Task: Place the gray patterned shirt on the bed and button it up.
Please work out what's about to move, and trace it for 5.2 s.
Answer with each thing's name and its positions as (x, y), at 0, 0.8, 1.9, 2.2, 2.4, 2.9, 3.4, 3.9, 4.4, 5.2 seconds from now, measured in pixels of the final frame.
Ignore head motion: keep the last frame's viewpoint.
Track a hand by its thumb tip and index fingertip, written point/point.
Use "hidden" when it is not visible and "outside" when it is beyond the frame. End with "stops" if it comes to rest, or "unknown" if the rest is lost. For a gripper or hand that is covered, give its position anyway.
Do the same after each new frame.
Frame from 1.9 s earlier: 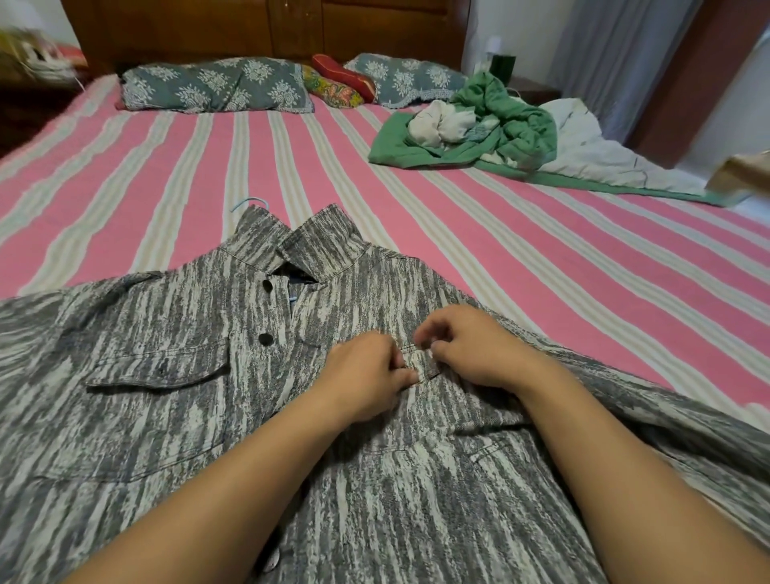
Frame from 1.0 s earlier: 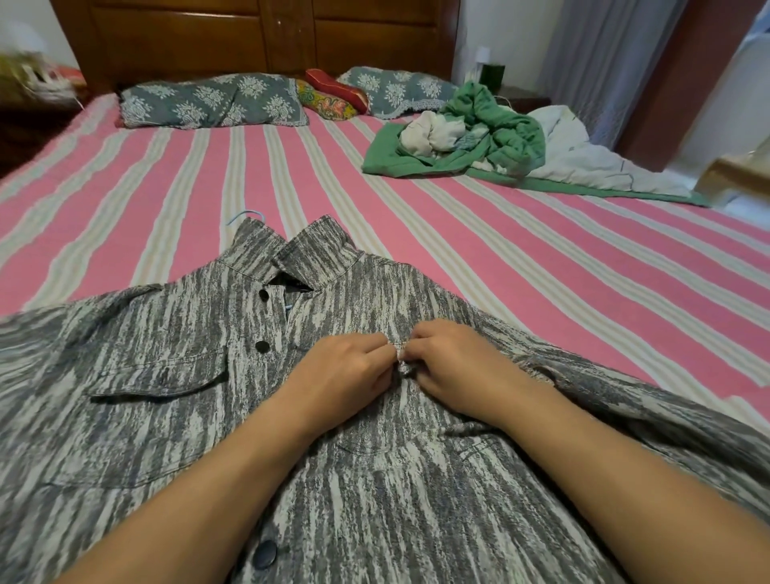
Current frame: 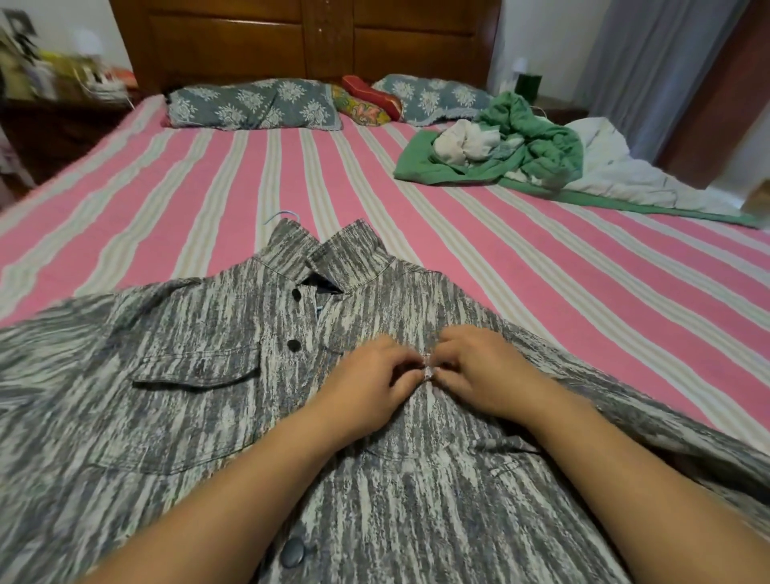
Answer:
gray patterned shirt on a hanger: (325, 443) (318, 445) (296, 430) (300, 431) (299, 435) (298, 437) (294, 438) (300, 440) (306, 440) (300, 442)
left hand: (424, 373)/(427, 358) (390, 356)/(405, 351) (284, 344)/(290, 343) (290, 345)/(299, 341) (288, 345)/(298, 340) (288, 348)/(298, 342) (297, 331)/(295, 335) (282, 347)/(279, 335) (303, 352)/(292, 333) (304, 355)/(284, 347)
right hand: (428, 368)/(430, 372) (439, 386)/(426, 393) (312, 333)/(308, 335) (306, 345)/(297, 348) (299, 354)/(306, 348) (299, 358)/(306, 344) (294, 372)/(293, 354) (326, 322)/(318, 318) (310, 347)/(297, 340) (317, 353)/(280, 347)

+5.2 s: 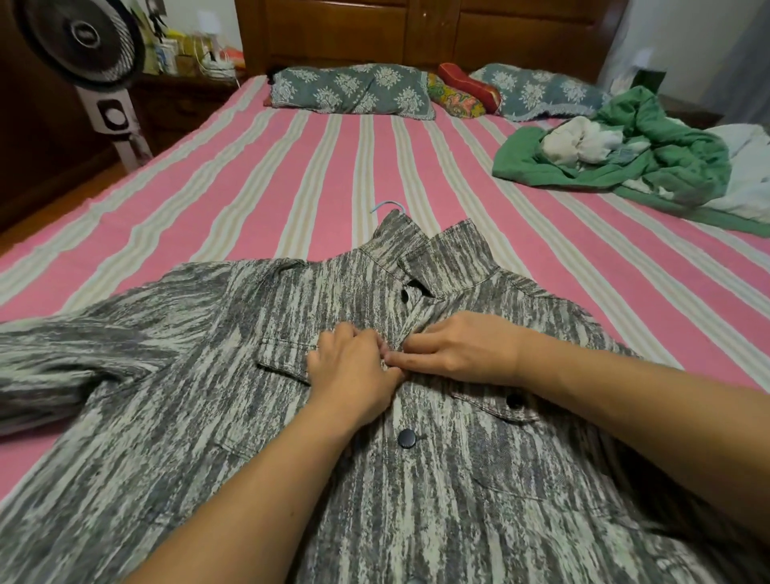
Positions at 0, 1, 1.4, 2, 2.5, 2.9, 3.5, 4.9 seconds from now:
left hand: (407, 360)/(386, 347) (411, 358)/(397, 347) (406, 360)/(388, 345) (411, 361)/(381, 348) (410, 359)/(384, 348) (407, 358)/(381, 344) (409, 360)/(382, 344) (407, 355)/(411, 349)
right hand: (419, 359)/(384, 348) (417, 351)/(408, 347) (399, 360)/(406, 352) (408, 357)/(412, 362) (404, 352)/(408, 354) (401, 353)/(414, 352) (390, 351)/(408, 359) (430, 365)/(424, 363)

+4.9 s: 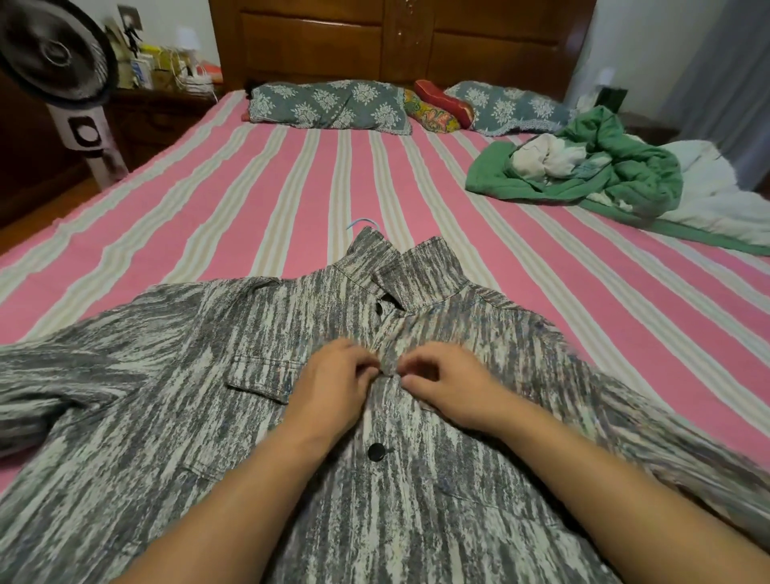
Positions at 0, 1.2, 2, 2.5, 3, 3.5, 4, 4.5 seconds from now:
gray patterned shirt on a hanger: (375, 464) (366, 465) (369, 468) (371, 469) (372, 466) (374, 414) (373, 406) (372, 406)
left hand: (379, 370)/(383, 363) (379, 371)/(361, 357) (373, 377)/(363, 356) (377, 369)/(362, 350) (361, 357)/(347, 365) (366, 293)/(365, 282) (368, 309)/(374, 307) (365, 317)/(373, 314)
right hand: (400, 379)/(395, 377) (389, 360)/(376, 347) (385, 360)/(371, 344) (380, 371)/(379, 363) (400, 368)/(389, 366) (396, 300)/(401, 252) (405, 284)/(403, 253) (353, 330)/(396, 304)

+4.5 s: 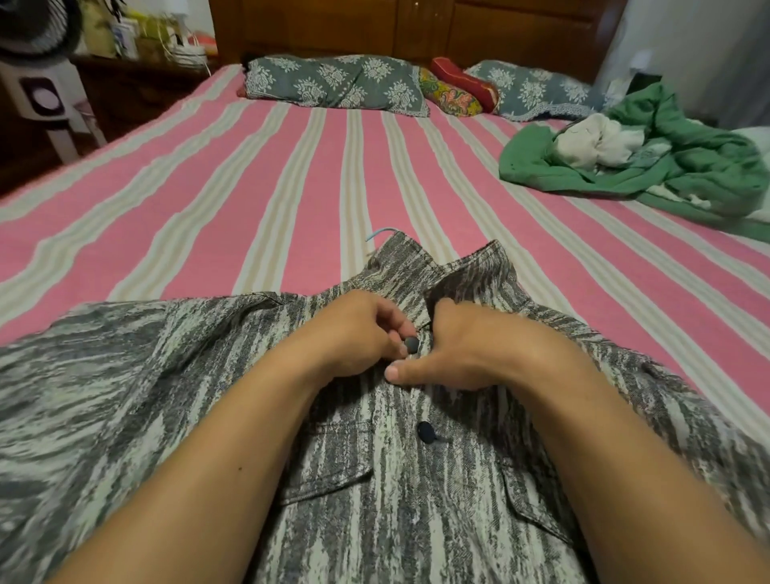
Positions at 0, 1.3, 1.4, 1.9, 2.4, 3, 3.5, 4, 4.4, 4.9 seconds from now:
gray patterned shirt on a hanger: (411, 488) (418, 495) (419, 495) stops
left hand: (398, 348)/(410, 345) (408, 342)/(415, 333) (415, 339)/(419, 329) (420, 328)/(426, 326) (450, 341)/(448, 329) (425, 323)/(425, 333) (422, 325)/(417, 313) (418, 314)/(421, 304) (415, 329)/(415, 323) (418, 331)/(399, 326)
right hand: (385, 373)/(441, 329) (434, 355)/(439, 350) (438, 353)/(442, 342) (439, 350)/(450, 340) (451, 345)/(430, 309) (463, 314)/(437, 286) (422, 336)/(426, 309) (438, 327)/(423, 311) (435, 327)/(434, 315) (432, 343)/(433, 335)

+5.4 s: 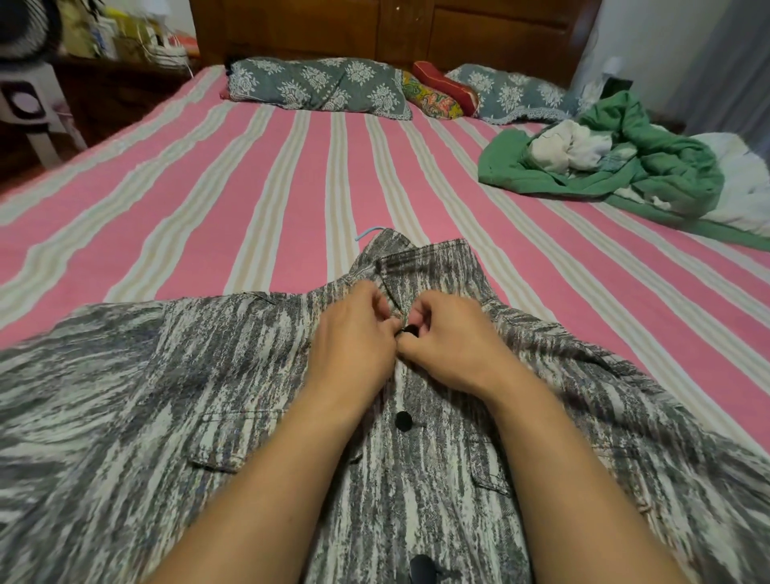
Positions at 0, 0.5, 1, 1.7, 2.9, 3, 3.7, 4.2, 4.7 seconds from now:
gray patterned shirt on a hanger: (403, 479) (408, 471) (404, 469) (392, 475) outside outside outside outside outside
left hand: (397, 316)/(385, 314) (399, 318)/(369, 316) (393, 303)/(365, 288) (349, 278)/(327, 292) outside outside outside/(230, 508) outside outside/(405, 573)
right hand: (404, 344)/(414, 336) (462, 268)/(448, 267) (530, 343)/(502, 333) (530, 339)/(502, 286) (767, 581)/(705, 510) (712, 559)/(658, 499) outside/(673, 580) outside/(769, 558) outside/(595, 513)

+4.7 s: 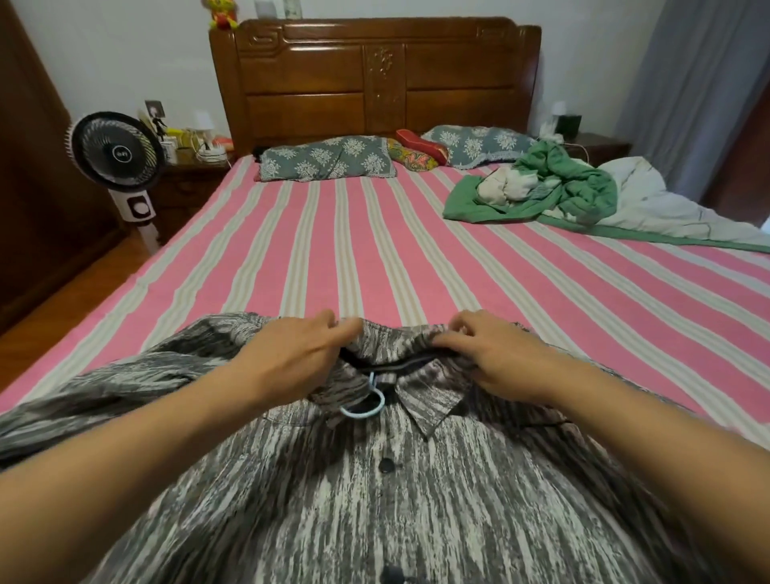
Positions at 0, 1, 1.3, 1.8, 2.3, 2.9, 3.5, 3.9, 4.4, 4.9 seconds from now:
gray patterned shirt on a hanger: (389, 482) (382, 404) (376, 411) (377, 406) (378, 400) (382, 382) (382, 389) (384, 386) (381, 395) (380, 427)
left hand: (351, 330)/(351, 332) (351, 290)/(330, 252) (288, 355)/(278, 332) (273, 348)/(262, 325) (298, 292)/(299, 282) (367, 285)/(380, 269) (338, 260)/(339, 260) (361, 283)/(356, 287) (355, 323)/(353, 296) (278, 385)/(282, 366)
right hand: (450, 364)/(428, 341) (424, 273)/(427, 247) (408, 304)/(411, 312) (389, 292)/(390, 293) (342, 298)/(358, 274) (386, 326)/(383, 305) (398, 322)/(384, 329) (396, 324)/(376, 319) (409, 304)/(422, 285) (317, 380)/(317, 360)

